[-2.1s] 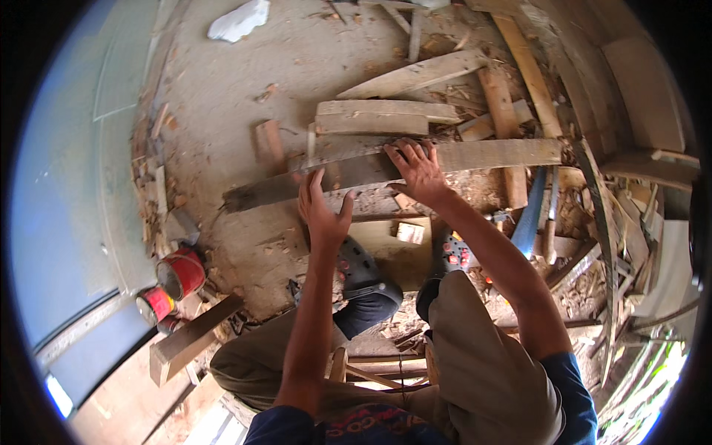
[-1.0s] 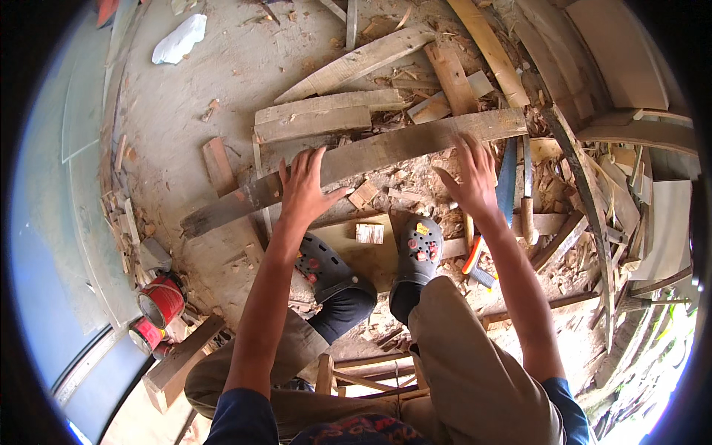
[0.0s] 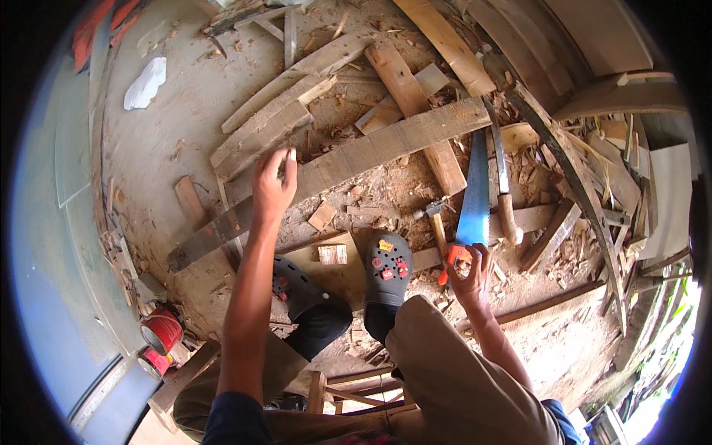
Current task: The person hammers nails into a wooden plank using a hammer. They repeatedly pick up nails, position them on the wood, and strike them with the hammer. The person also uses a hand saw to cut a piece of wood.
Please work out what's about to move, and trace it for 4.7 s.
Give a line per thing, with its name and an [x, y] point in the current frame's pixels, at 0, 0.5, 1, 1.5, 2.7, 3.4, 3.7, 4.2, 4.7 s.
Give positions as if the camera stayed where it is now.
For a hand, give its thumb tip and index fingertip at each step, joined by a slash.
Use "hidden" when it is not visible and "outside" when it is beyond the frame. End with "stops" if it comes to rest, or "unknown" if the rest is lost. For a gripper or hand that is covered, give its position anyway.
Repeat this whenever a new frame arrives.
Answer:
long dark weathered wooden plank: [326, 171] [323, 170] [317, 178] [313, 182] [322, 189] [317, 193] [305, 190] [304, 193] [310, 187]
hand saw with orange handle: [474, 211] [473, 218] [504, 274] [657, 147] [440, 168] [440, 168] [469, 180] [474, 200] [341, 225]
short thick reddish wooden beam: [416, 109] [416, 109] [416, 109] [416, 109] [406, 99] [414, 103] stops
left hand: [294, 153]/[291, 150] [304, 163]/[296, 172] [312, 162]/[303, 173] [317, 161]/[306, 172] [297, 171]/[298, 175] [303, 169]/[301, 174] [302, 164]/[298, 172] [305, 162]/[301, 171] [311, 170]/[303, 166]
right hand: [449, 265]/[470, 245] [442, 285]/[456, 268] [580, 328]/[574, 320] [621, 311]/[594, 318] [383, 127]/[394, 107] [392, 134]/[397, 125] [444, 261]/[458, 247] [471, 237]/[472, 241] [366, 306]/[376, 305]

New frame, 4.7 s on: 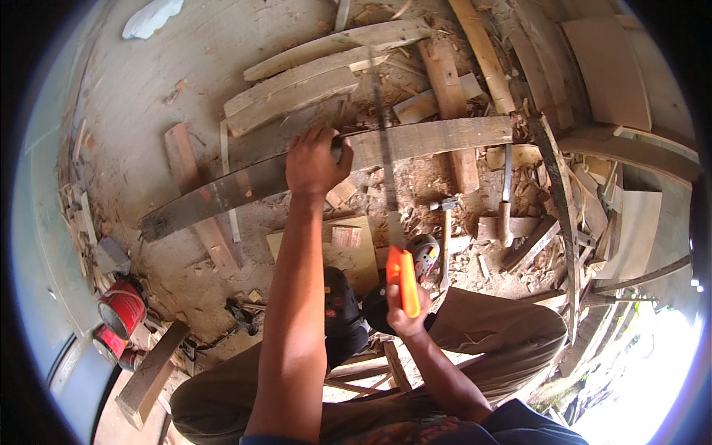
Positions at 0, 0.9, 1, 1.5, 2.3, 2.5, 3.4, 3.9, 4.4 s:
long dark weathered wooden plank: [328, 159] [334, 157] [336, 155] [350, 148] [341, 93] [330, 136] [311, 162] [297, 162] [308, 159]
hand saw with orange handle: [393, 206] [482, 218] [469, 218] stops
short thick reddish wooden beam: [454, 108] [454, 108] [454, 108] [454, 108] [532, 120] [563, 159] [408, 143] stops
left hand: [344, 142]/[334, 135] [343, 141]/[333, 137] [343, 141]/[334, 137] [347, 147]/[329, 129] [297, 144]/[279, 92] [307, 166]/[298, 123] [330, 171]/[312, 123] [321, 174]/[305, 135] [329, 178]/[314, 137]
right hand: [390, 290]/[394, 291] [429, 269]/[446, 257] [439, 269]/[450, 253] [445, 161]/[477, 144] [489, 176]/[496, 169] [494, 219]/[518, 202] [469, 162]/[477, 128] [482, 153]/[489, 149] [487, 138]/[483, 145]

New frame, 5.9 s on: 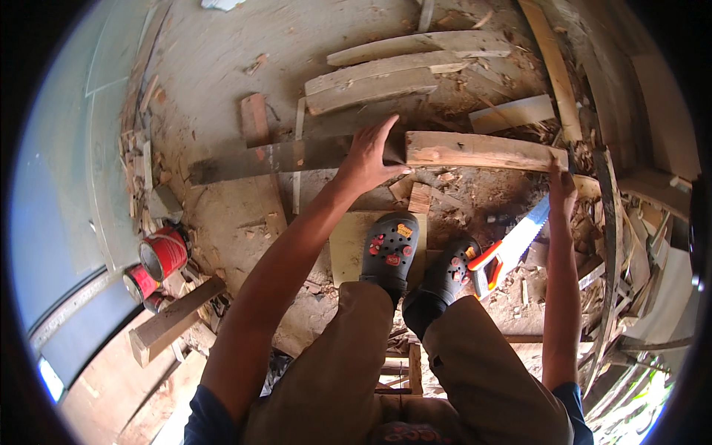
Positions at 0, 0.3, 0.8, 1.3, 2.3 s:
long dark weathered wooden plank: [373, 150] [364, 151] [378, 151] [388, 148] [351, 149]
left hand: [406, 172]/[394, 118] [371, 171]/[351, 129] [397, 174]/[383, 124] [402, 171]/[396, 128] [411, 166]/[393, 103]

